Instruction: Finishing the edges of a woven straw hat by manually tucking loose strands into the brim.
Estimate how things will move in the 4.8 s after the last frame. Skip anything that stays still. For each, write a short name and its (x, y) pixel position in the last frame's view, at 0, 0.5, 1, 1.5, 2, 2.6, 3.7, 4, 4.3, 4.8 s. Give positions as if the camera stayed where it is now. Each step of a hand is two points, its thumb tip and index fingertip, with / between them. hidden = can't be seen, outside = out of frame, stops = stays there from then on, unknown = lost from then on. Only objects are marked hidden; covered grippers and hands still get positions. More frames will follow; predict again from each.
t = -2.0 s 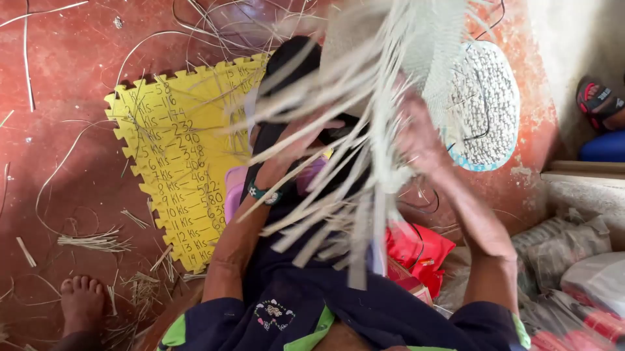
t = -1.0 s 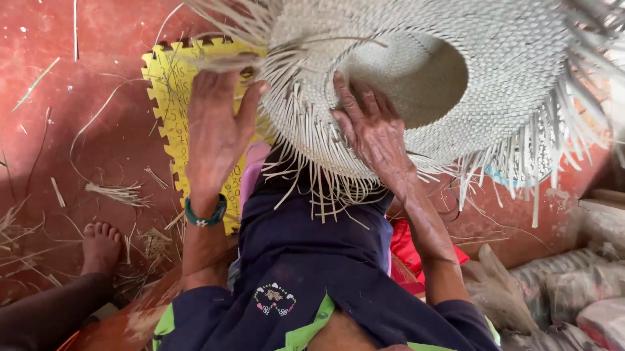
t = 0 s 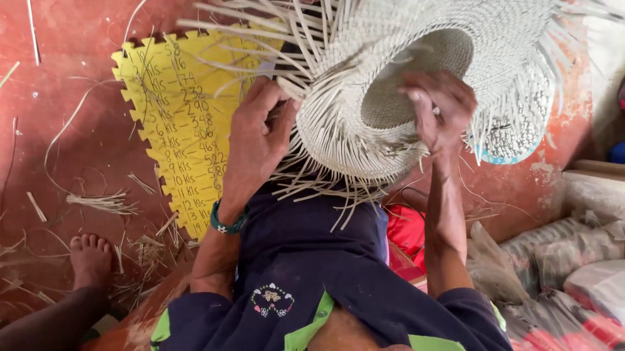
left hand: (293, 101)/(297, 103) (294, 113)/(300, 105) (292, 116)/(300, 99) (293, 118)/(301, 112) (299, 115)/(299, 114) (302, 107)/(306, 94) (301, 100)/(293, 99) (305, 107)/(294, 102) (302, 102)/(289, 95) (272, 104)/(283, 100)
right hand: (409, 94)/(404, 80) (311, 108)/(301, 81) (318, 103)/(308, 95) (313, 104)/(299, 115) (298, 100)/(292, 99) (324, 113)/(307, 107) (317, 98)/(308, 98) (311, 98)/(301, 89) (315, 94)/(291, 80) (315, 93)/(293, 78)

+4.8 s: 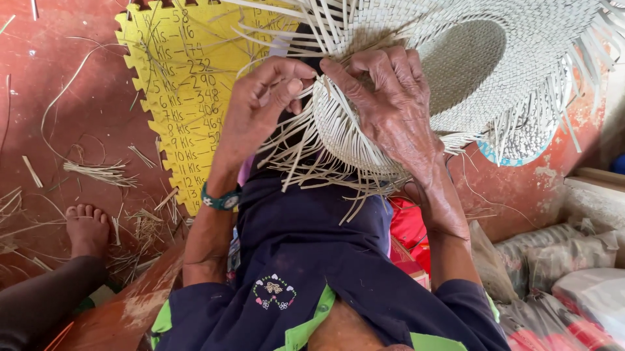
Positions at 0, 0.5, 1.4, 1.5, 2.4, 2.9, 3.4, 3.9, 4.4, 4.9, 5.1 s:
left hand: (298, 84)/(308, 80) (325, 73)/(320, 75) (313, 87)/(311, 95) (315, 88)/(310, 95) (318, 99)/(319, 96) (323, 96)/(324, 96) (317, 78)/(308, 93) (317, 85)/(319, 86) (313, 86)/(314, 94) (324, 82)/(315, 98) (326, 78)/(325, 82)
right hand: (346, 76)/(324, 57) (373, 71)/(372, 70) (331, 108)/(337, 90) (328, 108)/(336, 92) (347, 85)/(336, 87) (333, 79)/(338, 78) (352, 75)/(344, 68) (321, 70)/(326, 73) (335, 69)/(323, 75) (322, 69)/(320, 68) (329, 62)/(338, 46)

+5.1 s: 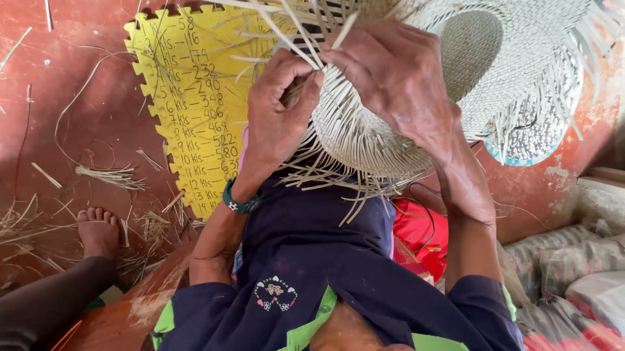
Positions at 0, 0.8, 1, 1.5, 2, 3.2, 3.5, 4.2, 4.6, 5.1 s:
woven straw hat with loose strands: (453, 59) (444, 60) (445, 61) (453, 64) (451, 59) (436, 65) (446, 63) (442, 66) stops
left hand: (322, 76)/(321, 80) (318, 79)/(319, 84) (314, 77)/(315, 87) (328, 84)/(320, 94) (323, 77)/(318, 92) (324, 71)/(321, 82) (328, 76)/(325, 61) (320, 85)/(311, 80) (325, 85)/(324, 83) (319, 78)/(318, 87)
right hand: (323, 59)/(331, 43) (326, 75)/(317, 74) (332, 81)/(324, 74) (337, 61)/(323, 64) (330, 53)/(329, 54) (373, 179)/(361, 169) (338, 104)/(332, 88) (346, 76)/(317, 67) (324, 88)/(328, 77) (351, 89)/(333, 103)

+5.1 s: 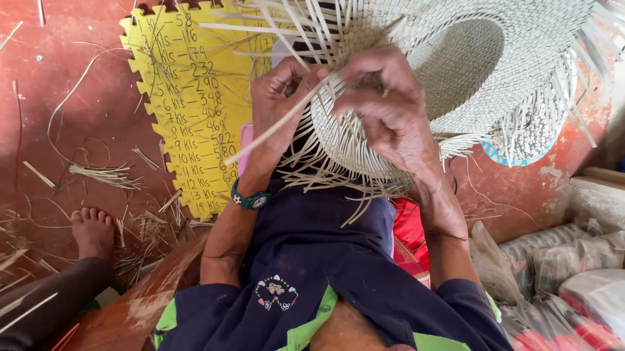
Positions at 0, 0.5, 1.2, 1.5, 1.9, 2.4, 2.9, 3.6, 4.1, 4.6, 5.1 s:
left hand: (322, 77)/(321, 85) (312, 85)/(307, 91) (306, 98)/(306, 103) (308, 98)/(309, 104) (316, 95)/(304, 107) (315, 91)/(306, 103) (311, 91)/(317, 93) (321, 84)/(320, 85) (316, 78)/(317, 86) (317, 86)/(312, 101) (319, 83)/(320, 80)
right hand: (356, 88)/(338, 102) (339, 79)/(348, 63) (315, 109)/(330, 101) (328, 81)/(333, 80) (330, 73)/(337, 78) (337, 94)/(313, 82) (313, 84)/(317, 83) (315, 71)/(323, 54) (326, 83)/(324, 79) (327, 65)/(316, 64) (315, 59)/(316, 55)

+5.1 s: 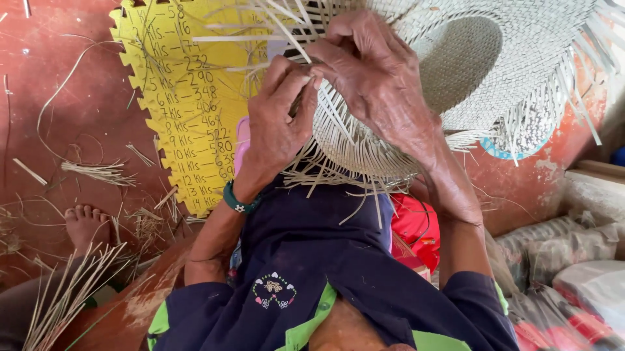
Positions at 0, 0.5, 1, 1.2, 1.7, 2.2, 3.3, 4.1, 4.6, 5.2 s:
left hand: (318, 80)/(319, 77) (318, 82)/(317, 74) (320, 81)/(320, 72) (322, 82)/(314, 85) (317, 88)/(307, 87) (320, 80)/(308, 92) (306, 90)/(303, 97) (304, 90)/(301, 99) (306, 79)/(295, 93) (304, 82)/(307, 88)
right hand: (315, 56)/(316, 52) (318, 68)/(329, 57) (339, 84)/(326, 84) (346, 99)/(331, 94) (342, 80)/(327, 81) (323, 83)/(326, 77) (312, 117)/(320, 99) (314, 76)/(327, 75) (382, 73)/(349, 52) (318, 88)/(306, 81)

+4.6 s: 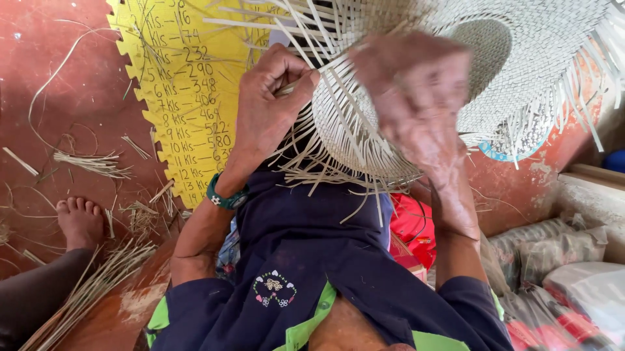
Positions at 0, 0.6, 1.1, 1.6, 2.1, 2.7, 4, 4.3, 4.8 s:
left hand: (314, 76)/(303, 90) (313, 79)/(315, 85) (316, 79)/(318, 81) (316, 75)/(320, 79) (325, 79)/(324, 81) (321, 83)/(329, 77) (323, 81)/(322, 86) (324, 75)/(306, 102) (330, 83)/(321, 77)
right hand: (391, 72)/(360, 49) (328, 85)/(317, 78) (310, 63)/(316, 61) (320, 79)/(328, 70) (349, 73)/(333, 62) (335, 58)/(339, 59) (327, 52)/(347, 55) (339, 95)/(365, 88) (355, 96)/(336, 87)

